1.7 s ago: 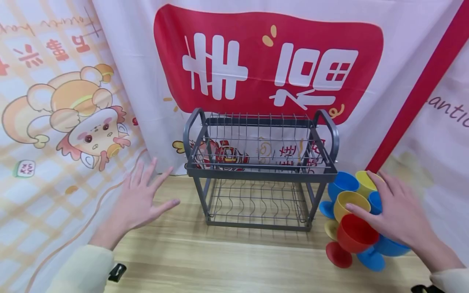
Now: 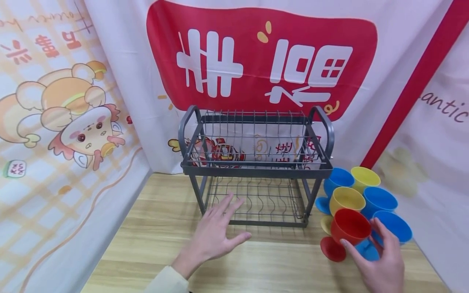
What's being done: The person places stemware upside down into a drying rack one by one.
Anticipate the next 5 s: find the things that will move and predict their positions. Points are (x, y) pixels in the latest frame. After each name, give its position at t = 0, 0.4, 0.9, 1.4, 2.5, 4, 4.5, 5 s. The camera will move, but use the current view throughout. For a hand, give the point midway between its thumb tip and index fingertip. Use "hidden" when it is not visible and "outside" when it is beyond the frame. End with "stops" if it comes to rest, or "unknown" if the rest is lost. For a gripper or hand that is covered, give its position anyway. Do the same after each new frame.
red plastic goblet: (347, 230) (347, 230) (339, 229) (304, 231) (262, 240) (264, 224) (266, 231) (267, 235)
left hand: (244, 214) (260, 219) (278, 225) (276, 224) (252, 232) (245, 222) (250, 233) (253, 238)
right hand: (356, 227) (350, 228) (334, 228) (301, 229) (257, 241) (266, 229) stops

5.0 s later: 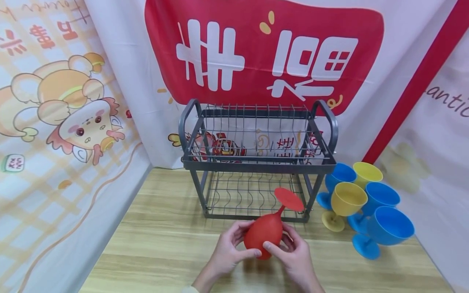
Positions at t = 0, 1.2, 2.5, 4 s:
red plastic goblet: (268, 231) (283, 231) (364, 183) (340, 128)
left hand: (254, 234) (192, 189) (182, 139) (182, 140)
right hand: (268, 226) (280, 227) (359, 182) (334, 129)

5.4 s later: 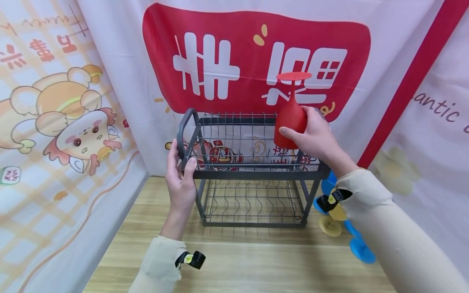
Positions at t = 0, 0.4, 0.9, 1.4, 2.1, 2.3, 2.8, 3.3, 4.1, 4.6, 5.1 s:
blue plastic goblet: (363, 243) (363, 243) (363, 243) (363, 243) (363, 243) (363, 243) (363, 243) (363, 243) (363, 243) (380, 231) (380, 229)
right hand: (285, 119) (286, 123) (285, 126) (288, 121) (306, 119) (321, 120) (353, 150) (371, 179) (387, 210) (387, 216) (383, 225)

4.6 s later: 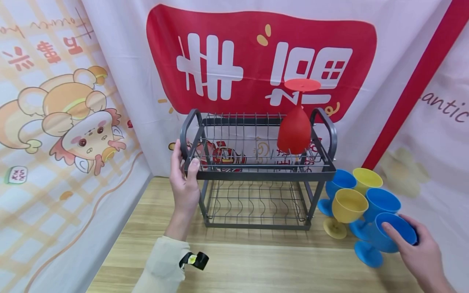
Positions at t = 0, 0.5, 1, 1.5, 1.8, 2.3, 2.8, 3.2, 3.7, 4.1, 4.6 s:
blue plastic goblet: (387, 235) (387, 233) (387, 235) (379, 230) (367, 225) (347, 225) (323, 224) (297, 224) (276, 228) (274, 229) (272, 228)
left hand: (184, 149) (184, 149) (184, 149) (184, 149) (184, 149) (183, 154) (192, 190) (229, 210) (259, 222) stops
right hand: (394, 219) (389, 228) (387, 233) (380, 225) (365, 220) (342, 222) (317, 223) (291, 225) (270, 229) (266, 231) (266, 229)

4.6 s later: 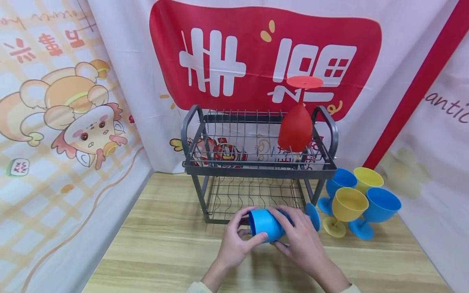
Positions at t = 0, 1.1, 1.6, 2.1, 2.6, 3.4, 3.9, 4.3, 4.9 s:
blue plastic goblet: (271, 225) (272, 218) (277, 223) (279, 226) (292, 225) (335, 208) (363, 180) (377, 159) (371, 129)
left hand: (257, 218) (255, 222) (260, 227) (263, 229) (228, 211) (183, 158) (188, 151) (190, 147) (191, 147)
right hand: (265, 226) (279, 217) (280, 220) (280, 222) (290, 219) (331, 204) (359, 178) (372, 157) (366, 127)

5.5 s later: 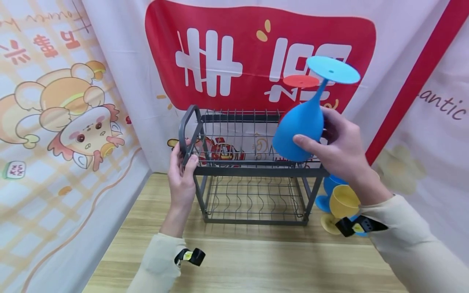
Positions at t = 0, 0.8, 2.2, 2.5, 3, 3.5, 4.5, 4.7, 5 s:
blue plastic goblet: (304, 123) (271, 114) (263, 124) stops
right hand: (300, 121) (267, 112) (259, 125) (260, 125) (261, 124) (262, 124) (335, 129) (347, 138) (353, 154)

